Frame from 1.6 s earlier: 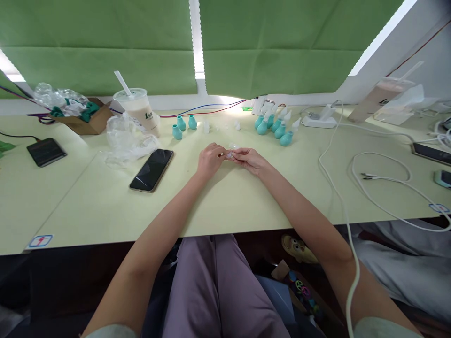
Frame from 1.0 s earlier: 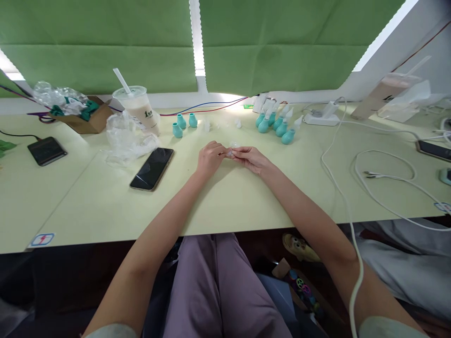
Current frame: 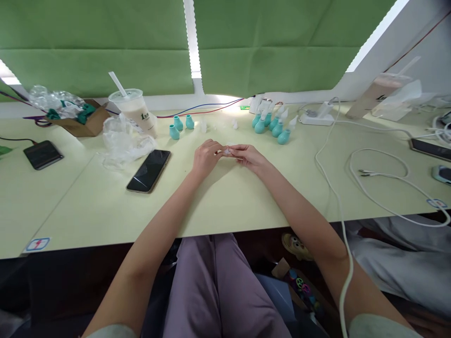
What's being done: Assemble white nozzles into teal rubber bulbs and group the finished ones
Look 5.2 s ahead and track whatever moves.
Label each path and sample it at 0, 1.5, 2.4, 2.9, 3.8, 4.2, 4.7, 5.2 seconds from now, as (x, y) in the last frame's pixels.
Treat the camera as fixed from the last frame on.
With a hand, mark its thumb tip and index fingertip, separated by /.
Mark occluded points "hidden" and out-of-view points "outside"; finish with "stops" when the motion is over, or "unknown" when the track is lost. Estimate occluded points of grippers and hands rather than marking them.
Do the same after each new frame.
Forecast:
left hand: (227, 150)/(225, 152) (222, 152)/(219, 150) (222, 152)/(222, 151) (222, 154)/(223, 154) (224, 148)/(224, 147) (227, 150)/(226, 150) (227, 151)/(225, 154) (185, 138)/(179, 128)
right hand: (228, 152)/(227, 149) (228, 152)/(225, 148) (227, 153)/(223, 150) (226, 155)/(224, 151) (225, 154)/(221, 152) (228, 155)/(225, 158) (226, 155)/(221, 157) (230, 146)/(225, 148)

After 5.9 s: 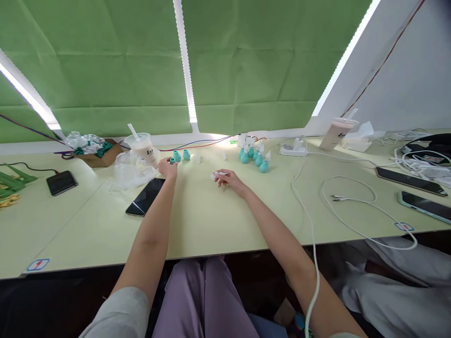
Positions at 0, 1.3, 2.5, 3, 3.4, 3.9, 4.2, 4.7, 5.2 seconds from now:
teal rubber bulb: (172, 161) (211, 185) (214, 187) (210, 177) (212, 179) (211, 181) (212, 181) stops
white nozzle: (215, 176) (220, 182) (220, 186) (216, 168) (209, 168) (210, 169) (210, 169) (207, 173) (211, 170)
left hand: (177, 163)/(172, 158) (217, 186)/(217, 185) (221, 190)/(218, 188) (208, 171)/(213, 171) (209, 174)/(209, 172) (210, 174)/(211, 171) (205, 170)/(208, 159) (205, 171)/(206, 166) (207, 171)/(204, 159)
right hand: (217, 175)/(214, 175) (219, 184)/(219, 182) (219, 188)/(219, 186) (218, 173)/(218, 164) (206, 184)/(208, 169) (210, 182)/(208, 179) (211, 182)/(210, 181) (211, 182)/(209, 185) (213, 179)/(213, 182)

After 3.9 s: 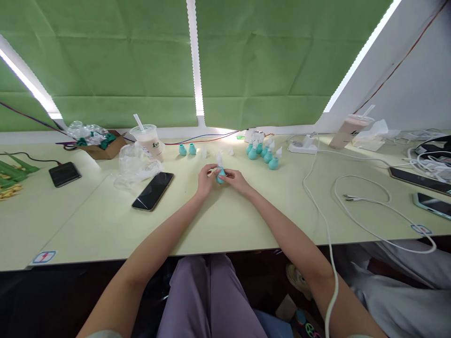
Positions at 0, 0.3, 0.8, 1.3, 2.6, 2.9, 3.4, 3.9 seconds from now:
teal rubber bulb: (221, 177) (222, 176) (223, 180) (225, 177) (247, 164) (250, 162) (258, 162) (258, 161)
white nozzle: (219, 163) (220, 163) (216, 168) (221, 165) (249, 154) (252, 152) (261, 153) (262, 151)
left hand: (219, 169)/(220, 166) (215, 164)/(218, 153) (214, 166)/(215, 161) (216, 166)/(213, 153) (209, 165)/(212, 166) (210, 166)/(213, 167) (212, 168)/(215, 169) (213, 170)/(217, 172)
right hand: (219, 177)/(216, 174) (220, 177)/(218, 176) (220, 177)/(217, 180) (222, 174)/(221, 178) (241, 164)/(243, 163) (245, 164)/(248, 161) (253, 163)/(258, 159) (255, 159)/(260, 156)

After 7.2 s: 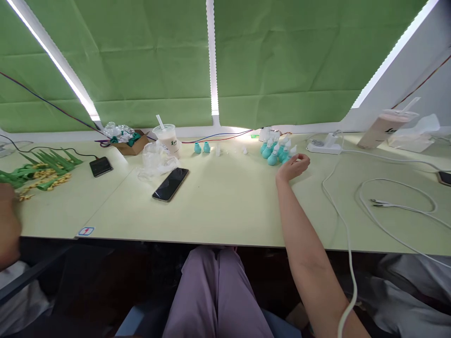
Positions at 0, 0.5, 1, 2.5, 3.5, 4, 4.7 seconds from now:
white nozzle tip: (245, 151) (245, 151) (245, 151) (243, 150) (228, 151) (226, 153) (229, 171)
small translucent nozzle insert: hidden hidden hidden (209, 154) (214, 158) (217, 160) (225, 171)
right hand: (299, 157)/(297, 157) (298, 157)/(296, 156) (303, 157)/(301, 154) (245, 154)/(247, 148) (226, 152)/(226, 152) (227, 153)/(227, 154) (230, 168)/(231, 168)

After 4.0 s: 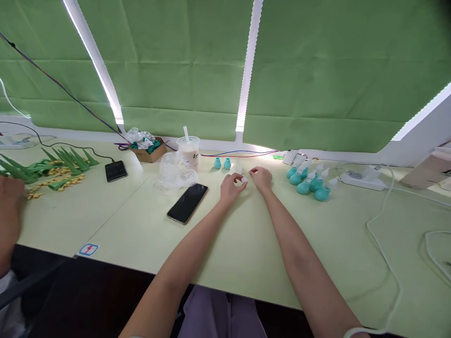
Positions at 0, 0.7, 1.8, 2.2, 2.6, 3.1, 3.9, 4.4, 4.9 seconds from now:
white nozzle tip: (252, 173) (261, 196) (261, 193) (261, 195) (263, 196) (263, 193) (264, 196) (264, 196) (266, 192)
small translucent nozzle insert: (244, 180) (254, 195) (258, 193) (259, 194) (260, 196) (262, 193) (262, 195) (262, 196) (265, 192)
left hand: (246, 184)/(244, 181) (256, 197)/(256, 194) (260, 193)/(259, 191) (261, 194)/(259, 193) (262, 196)/(262, 194) (263, 192)/(264, 190) (263, 196)/(264, 193) (265, 197)/(266, 196) (265, 192)/(265, 188)
right hand: (252, 172)/(251, 173) (262, 193)/(261, 193) (262, 191)/(260, 191) (262, 193)/(261, 193) (263, 195)/(262, 194) (267, 194)/(265, 191) (269, 197)/(266, 195) (267, 198)/(265, 195) (274, 194)/(267, 190)

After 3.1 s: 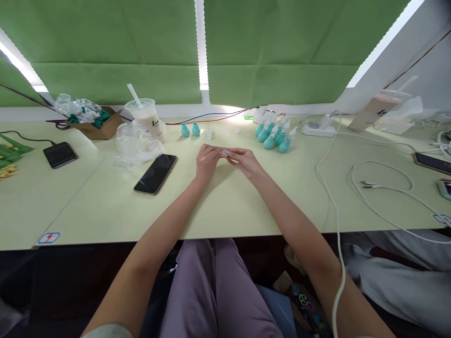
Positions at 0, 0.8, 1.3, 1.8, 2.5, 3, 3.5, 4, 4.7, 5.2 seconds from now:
translucent white nozzle collar: (209, 134) (209, 134) (209, 134) (209, 134) (209, 134) (209, 134) (209, 134) (209, 134) (209, 134) (218, 156)
left hand: (225, 152)/(226, 150) (225, 156)/(227, 153) (226, 156)/(228, 155) (226, 151)/(226, 148) (226, 152)/(226, 148) (222, 148)/(225, 143) (219, 152)/(218, 146) (208, 142)/(201, 136) (214, 134)/(212, 131) (222, 157)/(220, 154)

